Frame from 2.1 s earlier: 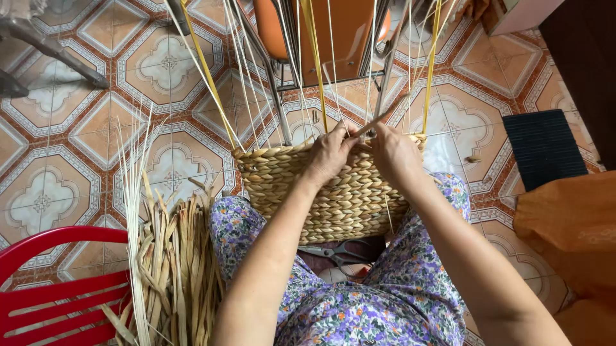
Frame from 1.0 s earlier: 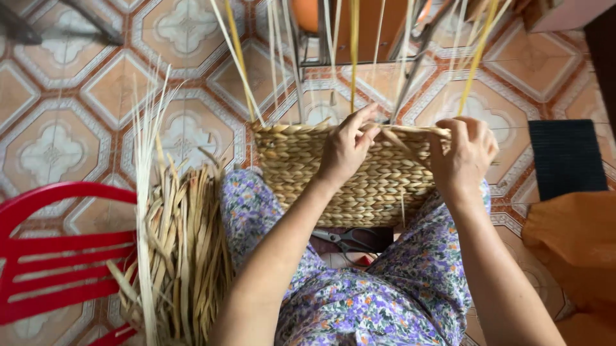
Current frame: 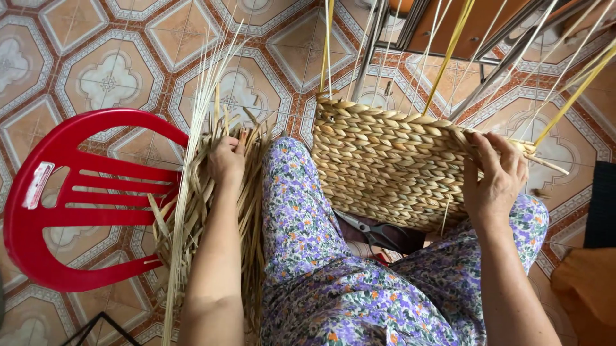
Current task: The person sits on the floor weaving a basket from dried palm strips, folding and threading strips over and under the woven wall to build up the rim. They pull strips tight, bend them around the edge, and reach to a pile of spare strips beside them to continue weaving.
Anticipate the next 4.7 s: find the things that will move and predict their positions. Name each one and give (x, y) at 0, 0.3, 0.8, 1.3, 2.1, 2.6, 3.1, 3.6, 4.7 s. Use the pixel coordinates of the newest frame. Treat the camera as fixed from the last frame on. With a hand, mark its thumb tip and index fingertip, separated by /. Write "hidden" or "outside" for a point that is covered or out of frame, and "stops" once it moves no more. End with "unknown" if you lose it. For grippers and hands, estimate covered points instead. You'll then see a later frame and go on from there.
woven basket with yellow frame: (399, 165) (401, 167) (420, 169) (403, 164) (402, 168) (409, 169) (406, 168) (402, 166) (399, 170)
long dried palm strip: (241, 144) (226, 86) (466, 187) outside (559, 186) (562, 190) (552, 197) (542, 207) (589, 197)
short dried palm strip: (464, 144) (465, 144) (499, 167) (484, 171) (459, 138) (479, 136) (517, 112) (518, 141) (493, 156)
left hand: (240, 145)/(236, 145) (222, 89)/(220, 85) (460, 183)/(457, 175) (460, 130)/(461, 125) (455, 123)/(453, 117) (466, 135)/(466, 136) (462, 127)/(460, 125) (475, 128)/(476, 128) (480, 145)/(487, 139)
right hand: (469, 162)/(477, 140) (476, 152)/(491, 135) outside outside (463, 135)/(473, 133) (495, 127)/(499, 128) (490, 143)/(491, 136) (495, 144)/(486, 140) (507, 151)/(513, 156)

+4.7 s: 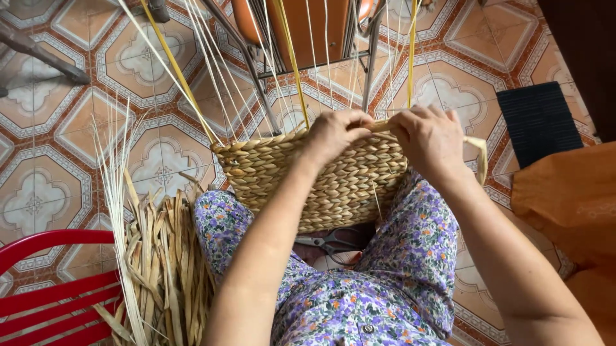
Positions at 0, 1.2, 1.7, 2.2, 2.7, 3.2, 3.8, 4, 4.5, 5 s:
woven basket with yellow frame: (314, 181) (315, 181) (314, 180) (315, 183) (313, 181) (324, 180) (336, 170) (336, 171) (318, 181) (317, 177)
long dried palm strip: (466, 140) (397, 125) (420, 126) (391, 134) (393, 141) (403, 135) (408, 132) (407, 133) (392, 132) (391, 134)
long dried palm strip: hidden hidden hidden hidden hidden hidden hidden (171, 218) (237, 159) (520, 120)
short dried palm strip: (383, 136) (394, 145) (383, 138) (395, 109) (404, 116) (410, 122) (415, 123) (416, 125) stops
left hand: (370, 131)/(373, 123) (376, 119)/(379, 120) (370, 107)/(368, 108) (376, 119)/(372, 119) (383, 113)/(383, 117) (379, 135)/(378, 108) (178, 223)/(176, 221) (182, 229)/(180, 228) (223, 176)/(221, 169) (359, 145)/(358, 137)
right hand: (389, 129)/(397, 130) (407, 128)/(417, 125) (391, 150)/(399, 143) (394, 128)/(395, 122) (398, 123)/(405, 113) (416, 120)/(423, 120) (433, 141)/(429, 136) (433, 142)/(430, 135) (385, 155)/(385, 132) (564, 123)/(557, 122)

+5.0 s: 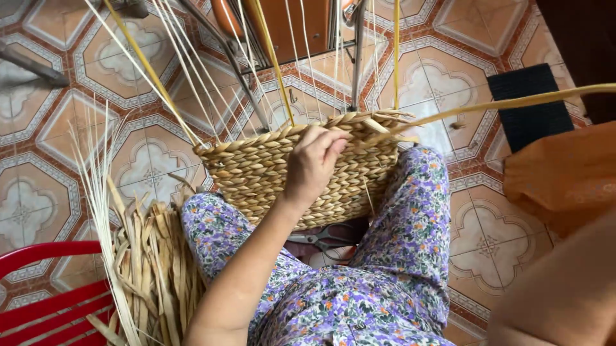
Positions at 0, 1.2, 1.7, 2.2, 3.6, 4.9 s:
long dried palm strip: (375, 127) (384, 132) (394, 110) (484, 74) (415, 145) (394, 122)
long dried palm strip: (501, 105) (384, 115) (387, 104) (396, 121) (393, 109) (517, 52)
left hand: (343, 140)/(343, 132) (372, 106)/(367, 102) (385, 114)/(380, 110) (373, 100)/(374, 97) (392, 113)/(394, 108) (385, 106)/(387, 112)
right hand: (545, 105)/(538, 104) (384, 119)/(393, 113) (401, 101)/(404, 97) (423, 75)/(414, 77) (403, 121)/(401, 107) (404, 93)/(402, 93)

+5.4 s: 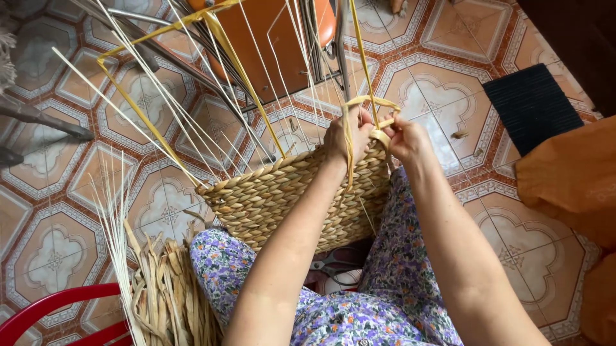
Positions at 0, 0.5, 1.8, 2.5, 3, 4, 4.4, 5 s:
long dried palm strip: (380, 137) (387, 141) (486, 141) (429, 201) (443, 201) (463, 178) (452, 138) (344, 48)
long dried palm strip: (351, 104) (461, 102) hidden (276, 89) (348, 95) (363, 249) (361, 226) (361, 226)
left hand: (367, 123)/(367, 122) (355, 109)/(354, 101) (387, 125)/(389, 120) (356, 108)/(356, 102) (372, 127)/(360, 129) (352, 181)/(358, 180) (364, 115)/(363, 105) (344, 121)/(353, 104)
right hand: (396, 111)/(389, 109) (447, 107)/(445, 105) (392, 133)/(396, 125) (376, 121)/(368, 104) (379, 128)/(376, 115) (367, 120)/(363, 118) (373, 111)/(371, 106) (368, 115)/(365, 116)

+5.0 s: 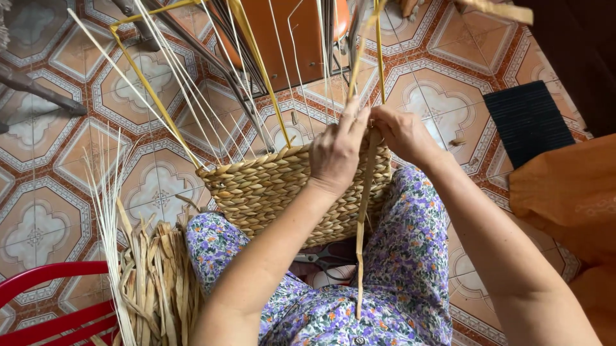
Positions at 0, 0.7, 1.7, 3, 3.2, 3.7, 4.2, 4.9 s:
long dried palm strip: (360, 53) (290, 157) (350, 77) (300, 164) (298, 169) (286, 169) (291, 173) (291, 173)
long dried palm strip: (361, 226) (361, 226) (282, 147) (335, 222) stops
left hand: (353, 124)/(364, 107) (270, 168)/(269, 164) (351, 121)/(356, 113) (278, 180)/(269, 177) (279, 190)/(263, 193) (226, 202)/(223, 204) (214, 197)/(218, 198) (218, 198)/(220, 196)
right hand: (375, 120)/(373, 121) (374, 115)/(374, 112) (366, 118)/(366, 118) (380, 134)/(375, 126) (380, 132)/(373, 129) (380, 128)/(374, 126) (383, 125)/(379, 121) (388, 130)/(389, 126)

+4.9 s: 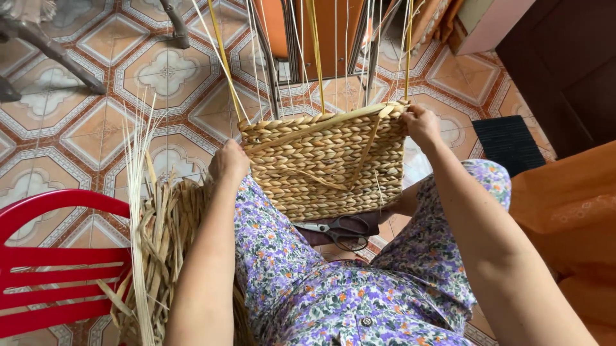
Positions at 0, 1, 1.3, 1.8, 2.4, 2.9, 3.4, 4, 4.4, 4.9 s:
long dried palm strip: (313, 129) (313, 129) (313, 129) (313, 129) (313, 129) (313, 129) (313, 129) (348, 99) (329, 78) (329, 78)
long dried palm strip: (346, 187) (346, 187) (346, 187) (346, 187) (346, 187) (346, 187) (346, 187) (351, 108) (318, 79) (350, 75)
left hand: (240, 153)/(241, 153) (247, 145)/(239, 147) (247, 143)/(240, 146) (251, 141)/(246, 140) (246, 148)/(243, 150) (254, 142)/(240, 127) (329, 140)/(315, 129) (351, 104)/(350, 103) (393, 103)/(383, 103) (374, 68)/(380, 81)
right hand: (404, 113)/(404, 111) (412, 111)/(407, 104) (409, 112)/(405, 104) (414, 110)/(410, 107) (415, 107)/(410, 104) (396, 101)/(396, 95) (388, 100)/(389, 101) (385, 111)/(380, 95) (382, 96)/(384, 92) (386, 95)/(386, 94)

